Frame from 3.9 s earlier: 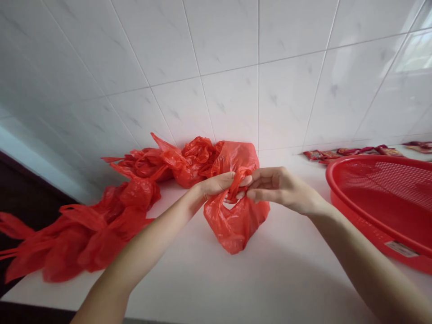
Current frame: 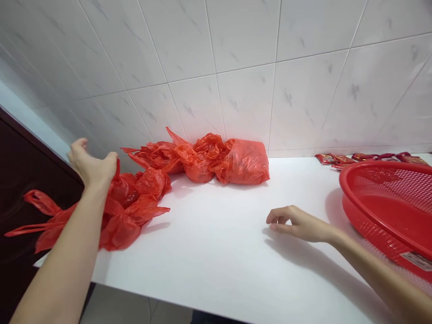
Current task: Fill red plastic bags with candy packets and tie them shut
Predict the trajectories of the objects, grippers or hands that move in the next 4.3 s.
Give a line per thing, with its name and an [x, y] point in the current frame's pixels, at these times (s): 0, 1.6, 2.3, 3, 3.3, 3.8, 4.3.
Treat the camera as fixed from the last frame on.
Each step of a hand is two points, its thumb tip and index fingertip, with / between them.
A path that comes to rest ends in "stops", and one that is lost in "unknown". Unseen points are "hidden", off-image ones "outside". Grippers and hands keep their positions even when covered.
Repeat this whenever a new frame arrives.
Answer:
thin red plastic bag: hidden hidden hidden [214, 140] [207, 136] [202, 122] [231, 163]
left hand: [116, 155]/[92, 139] [220, 140]/[223, 141] [237, 163]/[236, 153] [221, 138]/[222, 138] [212, 129]/[211, 132] [189, 106]/[190, 107] [231, 140]/[228, 143]
right hand: [271, 226]/[269, 230] [269, 228]/[265, 233] [256, 196]/[252, 174] [256, 196]/[253, 175] [255, 196]/[252, 175] [256, 196]/[252, 176] [251, 172]/[264, 150]

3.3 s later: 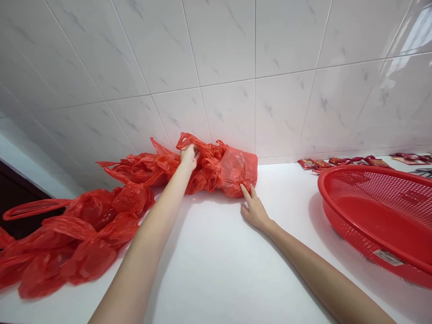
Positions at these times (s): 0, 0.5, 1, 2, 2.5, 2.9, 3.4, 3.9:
thin red plastic bag: [193, 148] [187, 134] [215, 175] [237, 197] [239, 213] stops
left hand: [197, 140]/[197, 143] [173, 119]/[174, 120] [215, 153]/[212, 156] [227, 191]/[228, 183] [218, 199]/[233, 200] [227, 209]/[235, 196] [222, 194]/[233, 193] [212, 224]/[228, 219]
right hand: [244, 206]/[240, 185] [244, 206]/[240, 185] [235, 183]/[247, 161] [255, 174]/[254, 171] [266, 192]/[256, 175] [255, 216]/[254, 223] [268, 222]/[260, 224] [269, 217]/[258, 208]

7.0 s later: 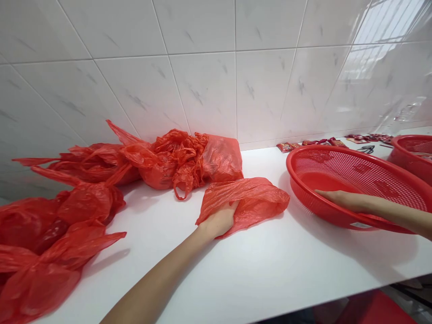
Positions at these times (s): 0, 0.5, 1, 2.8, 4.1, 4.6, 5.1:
thin red plastic bag: [247, 202] [247, 203] [247, 203] [237, 222] [236, 194] stops
handful of red candy packets: hidden [331, 207] [365, 216] [250, 214] [234, 189] [234, 194] [238, 191]
red plastic basket: hidden [354, 195] [361, 181] stops
left hand: [233, 214]/[239, 198] [234, 212]/[239, 200] [235, 211]/[238, 201] [229, 198]/[243, 198] [224, 187]/[227, 190] [226, 192]/[228, 197] [234, 198]/[235, 199]

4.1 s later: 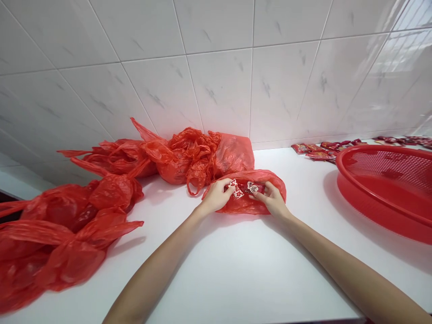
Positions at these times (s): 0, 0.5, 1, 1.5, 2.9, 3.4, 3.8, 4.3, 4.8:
handful of red candy packets: [244, 189] [245, 194] [248, 191] [246, 193] [241, 199] [244, 199] [241, 201] [244, 198] [245, 197]
left hand: [235, 186]/[237, 189] [236, 191]/[238, 196] [244, 198]/[245, 199] [245, 197]/[243, 198] [234, 197]/[239, 189] [234, 195]/[238, 192] [233, 197]/[240, 193] [246, 196]/[247, 198] [246, 192]/[248, 196]
right hand: [251, 192]/[254, 184] [251, 192]/[252, 186] [252, 191]/[253, 187] [251, 189]/[249, 193] [250, 200]/[246, 194] [247, 207]/[246, 198] [246, 199]/[246, 198] [246, 196]/[246, 196] [250, 191]/[251, 196]

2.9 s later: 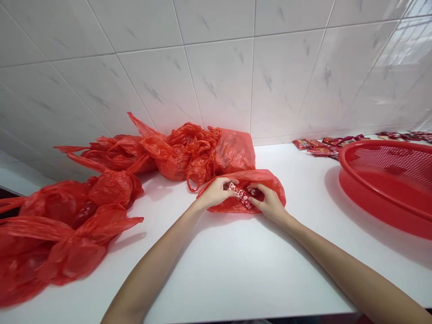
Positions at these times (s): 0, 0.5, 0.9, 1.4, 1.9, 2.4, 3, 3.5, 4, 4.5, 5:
red and white candy packet: hidden hidden hidden hidden hidden [241, 196] [245, 192] [247, 189] [252, 188] [250, 204] [247, 206]
left hand: [234, 193]/[239, 185] [234, 191]/[238, 189] [233, 193]/[241, 190] [246, 192]/[247, 194] [246, 188]/[248, 192] [241, 184]/[240, 189] [247, 182]/[241, 193] [249, 184]/[241, 192] [251, 185]/[243, 195] [248, 206]/[244, 218] [240, 207]/[239, 223]
right hand: [250, 197]/[246, 190] [247, 203]/[246, 195] [247, 195]/[246, 195] [246, 192]/[246, 193] [250, 187]/[252, 193] [246, 190]/[241, 189] [250, 189]/[251, 194] [252, 188]/[252, 193] [259, 182]/[260, 191] [256, 196]/[261, 209] [254, 200]/[261, 215]

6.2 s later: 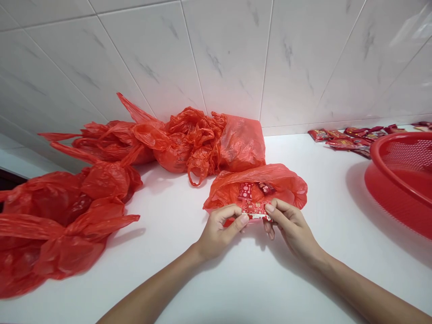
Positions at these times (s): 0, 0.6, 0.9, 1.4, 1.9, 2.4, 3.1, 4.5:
left hand: [248, 215]/[244, 231] [247, 216]/[243, 230] [248, 214]/[246, 226] [249, 212]/[249, 220] [247, 217]/[250, 200] [246, 214]/[249, 202] stops
right hand: [265, 205]/[272, 222] [263, 206]/[269, 223] [262, 206]/[269, 223] [262, 207]/[269, 224] [262, 210]/[267, 226] [260, 214]/[256, 199] [262, 219]/[258, 206] [262, 213]/[258, 209]

